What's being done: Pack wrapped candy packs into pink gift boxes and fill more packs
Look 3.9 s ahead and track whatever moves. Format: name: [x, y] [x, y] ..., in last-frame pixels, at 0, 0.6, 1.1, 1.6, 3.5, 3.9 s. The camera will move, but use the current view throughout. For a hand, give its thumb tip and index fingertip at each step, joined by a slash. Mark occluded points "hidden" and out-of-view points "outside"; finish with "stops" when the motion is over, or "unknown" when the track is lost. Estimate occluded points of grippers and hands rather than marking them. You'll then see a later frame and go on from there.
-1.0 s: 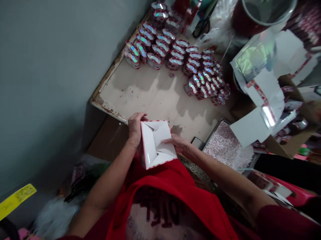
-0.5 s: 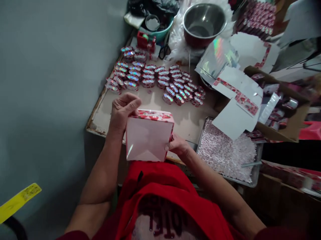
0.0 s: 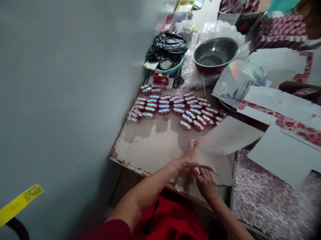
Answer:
bunch of shiny candy packs: [133, 117] [133, 117] [136, 119] hidden [201, 151] [201, 151]
bunch of shiny candy packs: [149, 113] [149, 113] [147, 114] [196, 156] [217, 159] [217, 159]
bunch of shiny candy packs: [165, 109] [165, 109] [165, 109] [165, 109] hidden [172, 122]
bunch of shiny candy packs: [186, 123] [186, 123] [186, 123] [186, 123] [178, 125] [179, 142]
left hand: [206, 164]/[201, 138] [139, 124]/[137, 110] [140, 123]/[136, 115] unknown
right hand: [197, 172]/[190, 167] [158, 139]/[161, 130] [144, 114]/[147, 107] [190, 158]/[200, 147] [176, 123]/[182, 116] [176, 146]/[187, 135]

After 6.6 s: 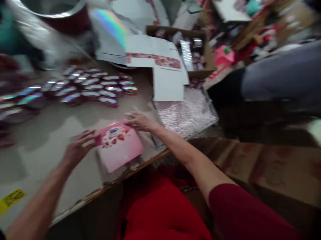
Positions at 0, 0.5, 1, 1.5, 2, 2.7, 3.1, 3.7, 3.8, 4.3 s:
pink strawberry gift box: [119, 145] [114, 137] [118, 136] [116, 136] [118, 135] [118, 137] stops
left hand: [98, 143]/[94, 136] [122, 154]/[120, 133] [111, 162]/[112, 160] [136, 152]/[135, 146] [108, 156]/[101, 153] [103, 154]/[102, 154] [104, 155]/[104, 154] [108, 158]/[107, 153] [109, 161]/[106, 151] [110, 156]/[105, 149]
right hand: [131, 129]/[125, 125] [126, 141]/[121, 135] [116, 150]/[111, 135] [117, 151]/[112, 133] [118, 150]/[115, 133] [123, 151]/[117, 135] [125, 150]/[119, 135] [107, 156]/[95, 158] [107, 155]/[95, 156] [102, 156]/[99, 156]

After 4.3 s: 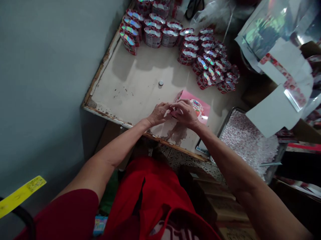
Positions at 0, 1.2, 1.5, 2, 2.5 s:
left hand: [171, 116]/[173, 108] [168, 113]/[170, 106] [168, 111]/[173, 102] [180, 113]/[186, 107] [178, 112]/[187, 107]
right hand: [173, 111]/[170, 109] [170, 112]/[164, 109] [189, 121]/[185, 110] [192, 123]/[184, 114] [187, 124]/[184, 115]

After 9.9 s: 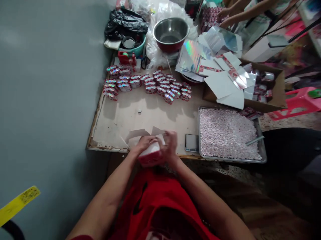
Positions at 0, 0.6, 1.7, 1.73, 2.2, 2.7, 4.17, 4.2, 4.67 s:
pink strawberry gift box: [149, 148] [146, 147] [153, 144] [154, 144] [152, 146] [154, 150] [157, 114] stops
left hand: [156, 137]/[154, 142] [150, 149]/[146, 153] [141, 148]/[145, 142] [142, 148]/[146, 142] [143, 147]/[144, 143] [132, 145]/[137, 144] [111, 102]/[111, 88] [107, 100]/[107, 86] [117, 97]/[109, 90]
right hand: [155, 136]/[158, 128] [162, 135]/[160, 141] [163, 141]/[163, 136] [162, 141]/[165, 134] [161, 146]/[155, 142] [157, 150]/[156, 138] [133, 128]/[131, 129] [133, 128]/[131, 129] [122, 89]/[113, 84]

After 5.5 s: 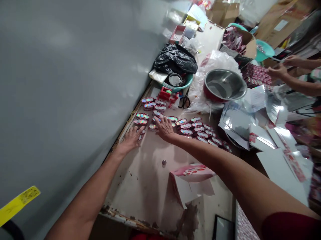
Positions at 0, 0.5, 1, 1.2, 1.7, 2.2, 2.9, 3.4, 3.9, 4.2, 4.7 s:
bunch of shiny candy packs: [140, 134] [136, 146] [132, 161] [129, 187] [185, 178] [177, 168] [183, 169] stops
bunch of shiny candy packs: [156, 125] [156, 125] [154, 135] [174, 140] [204, 179] [193, 167] [197, 166] stops
bunch of shiny candy packs: [141, 119] [141, 119] [141, 119] [141, 119] [141, 119] [141, 119] [141, 119] [143, 127] [141, 136] [142, 134] [193, 193]
bunch of shiny candy packs: [160, 111] [160, 111] [160, 111] [160, 111] [160, 111] [160, 111] [160, 111] [158, 111] [156, 110] [156, 113] [207, 180]
right hand: [157, 132]/[155, 118] [154, 130]/[153, 120] [153, 136]/[152, 130] [179, 152]/[174, 130] [205, 184]/[202, 173] [195, 171]/[192, 160] [241, 178]/[234, 175] [156, 120]/[158, 108] [152, 114]/[160, 105] [153, 116]/[155, 105] [209, 193]/[209, 173]

